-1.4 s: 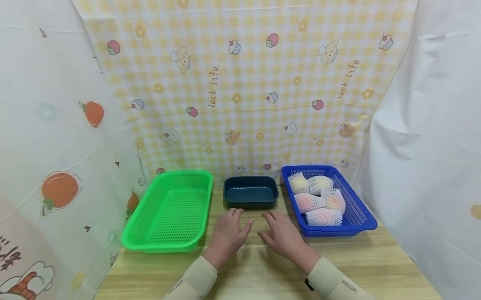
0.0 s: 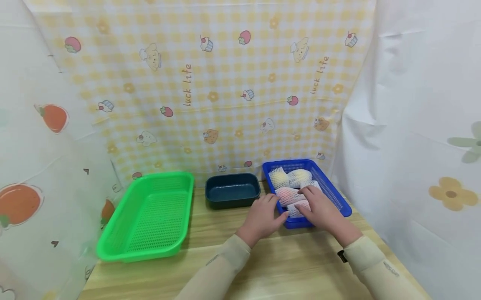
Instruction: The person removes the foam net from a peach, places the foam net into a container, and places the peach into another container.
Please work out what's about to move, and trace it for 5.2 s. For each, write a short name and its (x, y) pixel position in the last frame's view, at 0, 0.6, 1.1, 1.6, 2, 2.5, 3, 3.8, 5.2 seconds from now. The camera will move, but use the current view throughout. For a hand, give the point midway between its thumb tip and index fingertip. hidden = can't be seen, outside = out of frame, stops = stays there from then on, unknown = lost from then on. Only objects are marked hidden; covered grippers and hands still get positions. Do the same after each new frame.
pink peach: (303, 208) (303, 208) (303, 208) (300, 209) (300, 209) (299, 210) (298, 210) (298, 205) (275, 202)
white foam net: (300, 209) (300, 209) (300, 209) (296, 210) (296, 211) (295, 212) (295, 211) (295, 206) (271, 203)
right hand: (295, 201) (301, 201) (297, 205) (297, 211) (297, 211) (296, 211) (292, 212) (295, 208) (271, 202)

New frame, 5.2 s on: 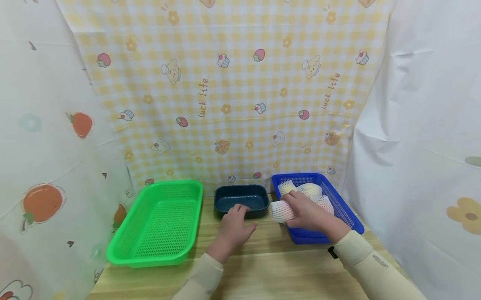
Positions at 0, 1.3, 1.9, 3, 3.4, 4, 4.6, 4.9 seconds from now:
pink peach: (286, 212) (247, 220) (244, 235) stops
white foam net: (283, 212) (245, 220) (241, 235) (239, 237) (239, 237) (243, 237) stops
left hand: (251, 218) (223, 216) (226, 219) (227, 224) (226, 225) (226, 228) (223, 234) (223, 235)
right hand: (281, 213) (241, 226) (238, 237) (235, 239) (235, 238) (249, 230) (251, 231) (247, 233)

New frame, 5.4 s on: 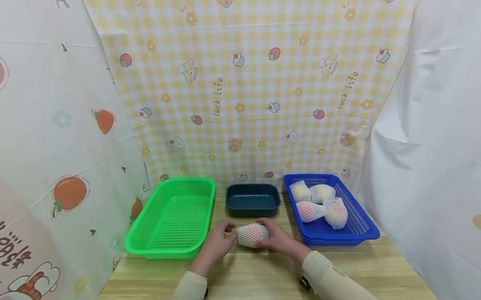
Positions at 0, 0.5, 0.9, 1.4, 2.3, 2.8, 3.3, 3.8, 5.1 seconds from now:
pink peach: (254, 235) (254, 235) (255, 230) (261, 227) (260, 227) (259, 228) (257, 229) (256, 229) (252, 228)
white foam net: (253, 235) (252, 235) (253, 230) (260, 227) stops
left hand: (234, 232) (234, 232) (235, 232) (237, 230) (244, 231) stops

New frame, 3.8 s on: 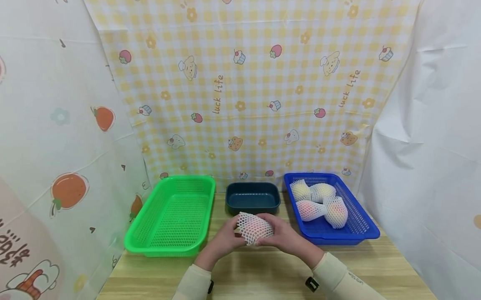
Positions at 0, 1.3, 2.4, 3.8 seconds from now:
pink peach: (256, 228) (251, 227) (247, 226) (246, 224)
white foam net: (255, 228) (257, 227) (259, 225) (266, 207)
right hand: (251, 231) (257, 231) (261, 231) (269, 208)

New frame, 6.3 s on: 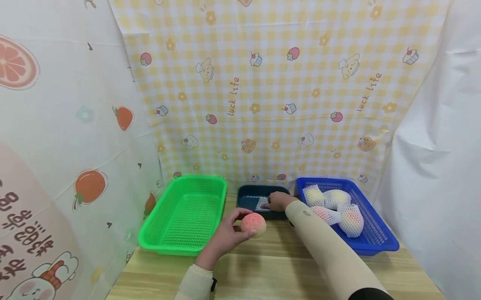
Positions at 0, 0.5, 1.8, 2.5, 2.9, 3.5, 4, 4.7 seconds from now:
pink peach: (253, 225) (251, 224) (254, 224) (256, 226) (251, 223) (222, 205) (206, 190) (189, 179)
white foam net: (264, 203) (266, 204) (274, 204) stops
left hand: (252, 224) (250, 223) (253, 223) (255, 224) (250, 222) (221, 203) (202, 188) (186, 177)
right hand: (264, 208) (267, 207) (267, 202) (273, 231) (273, 237) (276, 241) (276, 244) (277, 247)

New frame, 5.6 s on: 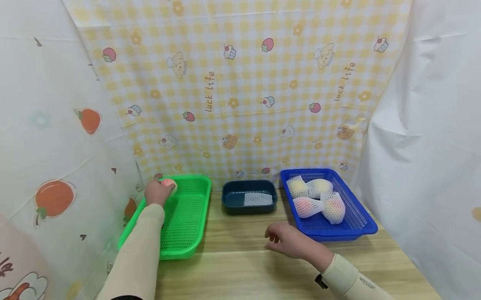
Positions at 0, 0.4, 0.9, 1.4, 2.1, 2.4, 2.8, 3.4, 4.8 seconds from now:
left hand: (165, 184) (163, 190) (162, 192) (161, 192) (159, 191) (158, 189) (168, 183) (200, 191) (260, 226)
right hand: (262, 245) (265, 246) (267, 248) (268, 249) (268, 254) (268, 255) (267, 255) (266, 253) (285, 237)

